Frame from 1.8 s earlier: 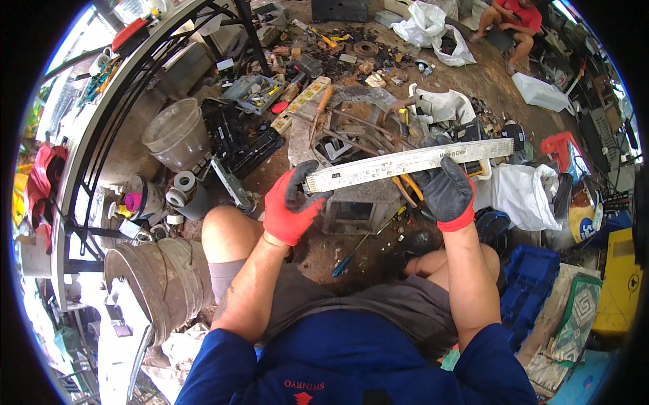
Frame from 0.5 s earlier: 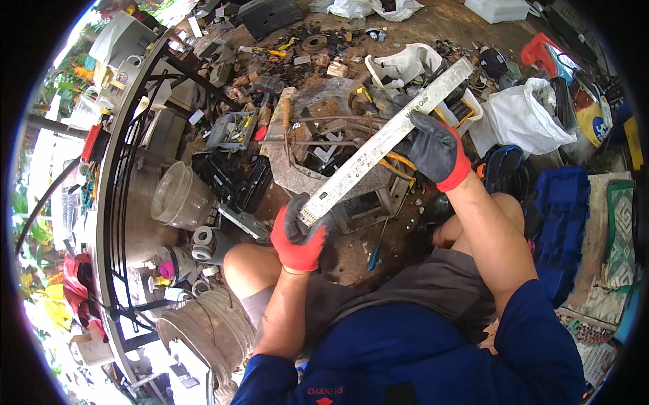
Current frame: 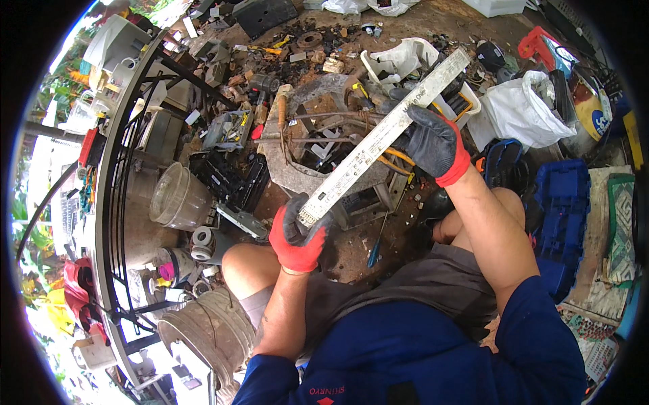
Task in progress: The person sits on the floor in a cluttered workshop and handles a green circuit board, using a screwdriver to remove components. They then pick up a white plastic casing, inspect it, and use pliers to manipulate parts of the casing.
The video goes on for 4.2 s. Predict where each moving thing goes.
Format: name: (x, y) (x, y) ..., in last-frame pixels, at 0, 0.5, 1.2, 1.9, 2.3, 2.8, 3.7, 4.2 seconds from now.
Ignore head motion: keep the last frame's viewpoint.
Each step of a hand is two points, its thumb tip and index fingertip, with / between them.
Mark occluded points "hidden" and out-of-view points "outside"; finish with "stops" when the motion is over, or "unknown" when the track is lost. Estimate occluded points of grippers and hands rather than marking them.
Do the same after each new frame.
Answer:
left hand: (324, 222)/(301, 199) (324, 222)/(303, 200) (324, 225)/(302, 198) (315, 208)/(297, 189) (307, 204)/(297, 188) (298, 201)/(296, 187) (289, 201)/(289, 187) (289, 200)/(290, 186)
right hand: (420, 109)/(395, 96) (419, 110)/(394, 96) (419, 111)/(394, 97) (415, 117)/(393, 101) (413, 119)/(392, 99) (414, 118)/(393, 100) (416, 124)/(390, 104) (419, 126)/(393, 108)

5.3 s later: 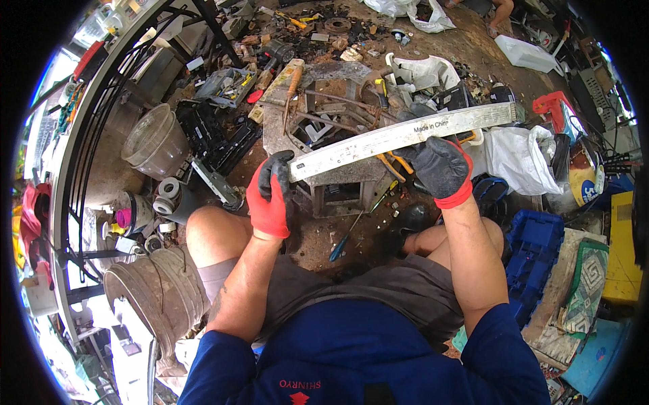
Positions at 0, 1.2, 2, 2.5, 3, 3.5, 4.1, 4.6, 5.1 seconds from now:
long white ballast casing: (400, 137) (399, 139) (346, 125) (340, 152) (337, 170) (302, 179) (289, 187) stops
rusty claw hammer: (383, 111) (383, 111) (383, 111) (383, 111) (409, 109) hidden (304, 206) (331, 214) (337, 212)
left hand: (278, 168)/(285, 155) (278, 163)/(279, 150) (300, 186)/(292, 168) (307, 198)/(296, 187) (313, 209)/(297, 198) (279, 206)/(274, 191) (273, 208)/(267, 192) stops
right hand: (435, 141)/(415, 110) (419, 146)/(406, 116) (403, 150)/(404, 134) (418, 140)/(435, 119) (421, 132)/(418, 131) (483, 212)/(475, 161) (378, 229)/(408, 199) (372, 230)/(390, 208) (368, 231)/(384, 214)

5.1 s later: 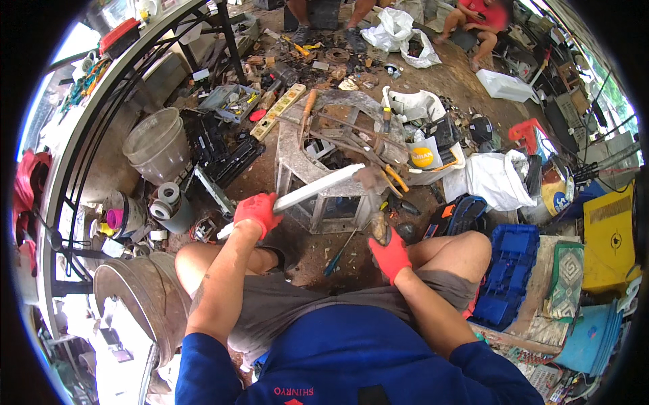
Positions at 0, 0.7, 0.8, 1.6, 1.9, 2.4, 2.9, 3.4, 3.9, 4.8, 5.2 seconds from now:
long white ballast casing: (296, 197) (307, 201) (309, 201) (306, 199) (307, 199) (308, 197) (321, 180) (335, 188) (335, 186) (354, 163) (349, 157)
rusty claw hammer: (376, 202) (397, 190) (404, 192) (400, 186) (395, 187) (392, 184) (406, 150) (403, 150) (403, 150) (408, 159) (408, 159)
left hand: (280, 215)/(273, 201) (296, 222)/(291, 207) (296, 221)/(291, 204) (293, 217)/(288, 201) (291, 218)/(288, 201) (291, 217)/(288, 201) (296, 211)/(288, 191) (295, 214)/(288, 195) (293, 208)/(291, 188) (316, 196)/(314, 177) (332, 193)/(330, 174)
right hand: (372, 240)/(384, 225) (377, 240)/(391, 223) (384, 243)/(398, 224) (387, 223)/(399, 210) (382, 226)/(399, 210) (381, 224)/(397, 209) (411, 181)/(428, 168) (416, 169)/(424, 151) (416, 165)/(423, 151) (369, 234)/(368, 228) (359, 240)/(358, 233)

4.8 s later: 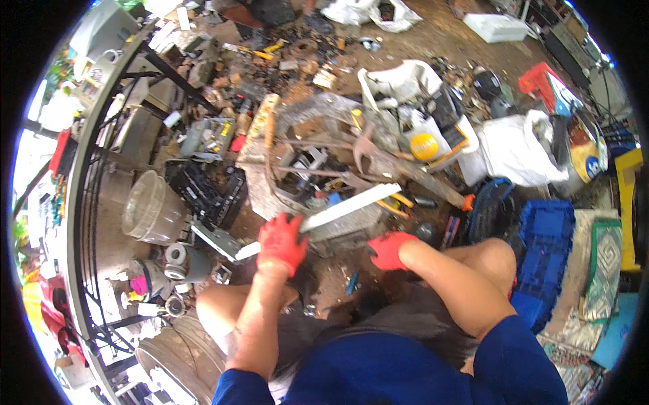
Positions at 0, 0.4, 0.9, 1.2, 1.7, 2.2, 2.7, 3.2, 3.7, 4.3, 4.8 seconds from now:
long white ballast casing: (319, 219) (307, 221) (309, 238) (309, 238) (309, 238) (310, 232) (308, 229) (302, 235) stops
wooden-handled screwdriver: (269, 144) (269, 144) (269, 144) (270, 146) (303, 169) (397, 251) (409, 242) (398, 244) (395, 241) (389, 235) (374, 198)
left hand: (305, 239)/(298, 217) (320, 234)/(313, 211) (289, 188)/(269, 182) (279, 183)/(265, 174) (265, 222)/(264, 206) (313, 244)/(299, 215) (344, 223)/(335, 206) stops
right hand: (376, 260)/(375, 249) (363, 274)/(363, 261) (357, 278)/(356, 261) (360, 274)/(358, 257) (364, 239)/(360, 203) (406, 272)/(402, 238) (418, 262)/(421, 235) (413, 269)/(410, 246) (411, 266)/(409, 241) (405, 261)/(403, 237) (400, 216)/(405, 205)

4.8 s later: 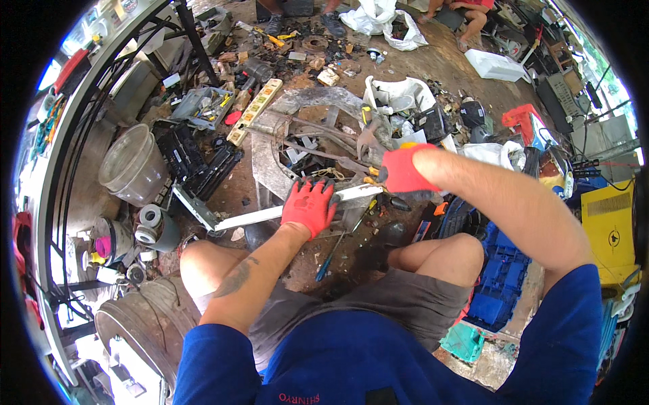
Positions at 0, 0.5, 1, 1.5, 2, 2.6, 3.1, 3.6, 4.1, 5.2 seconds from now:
long white ballast casing: (300, 207) (297, 209) (297, 209) (296, 210) (296, 207) (302, 212) (344, 215) (349, 228) (351, 233) (354, 240)
wooden-handled screwdriver: (379, 178) (381, 204) (368, 160) (378, 206) (366, 160) (396, 209) (383, 238) (405, 264) (406, 265) (413, 257)
left hand: (333, 205)/(329, 184) (336, 206)/(331, 186) (337, 208)/(330, 186) (338, 208)/(332, 188) (337, 203)/(330, 184) (334, 217)/(332, 193) (336, 223)/(332, 196) (334, 232)/(336, 215) (345, 232)/(340, 217) (353, 234)/(343, 223)
right hand: (400, 196)/(401, 190) (396, 225)/(396, 210) (382, 155)/(387, 154) (396, 235)/(393, 212) (381, 154)/(384, 157) (403, 222)/(400, 199) (380, 254)/(383, 230) (394, 287)/(391, 252) (396, 285)/(387, 253) (409, 280)/(394, 252)

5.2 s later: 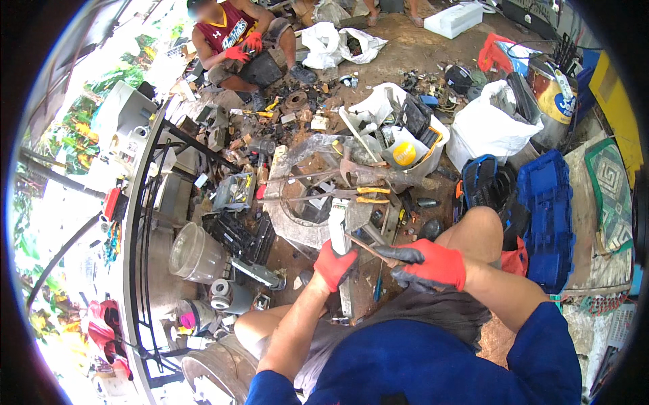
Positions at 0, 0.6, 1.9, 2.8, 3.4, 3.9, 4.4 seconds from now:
long white ballast casing: (342, 255) (337, 242) (322, 261) (332, 270) (310, 276) (304, 274) (292, 272)
wooden-handled screwdriver: (377, 253) (365, 250) (316, 242) (323, 241) (338, 265) (346, 258) (354, 264)
left hand: (355, 251)/(348, 244) (349, 231)/(338, 225) (309, 249)/(316, 246) (309, 238)/(321, 232) (268, 251)/(280, 239) (246, 253)/(264, 256) (214, 261)/(236, 260)
right hand: (400, 274)/(381, 254) (371, 273)/(370, 246) (313, 264)/(319, 231) (314, 258)/(331, 228) (326, 285)/(338, 252) (338, 283)/(349, 257) (351, 279)/(352, 261)

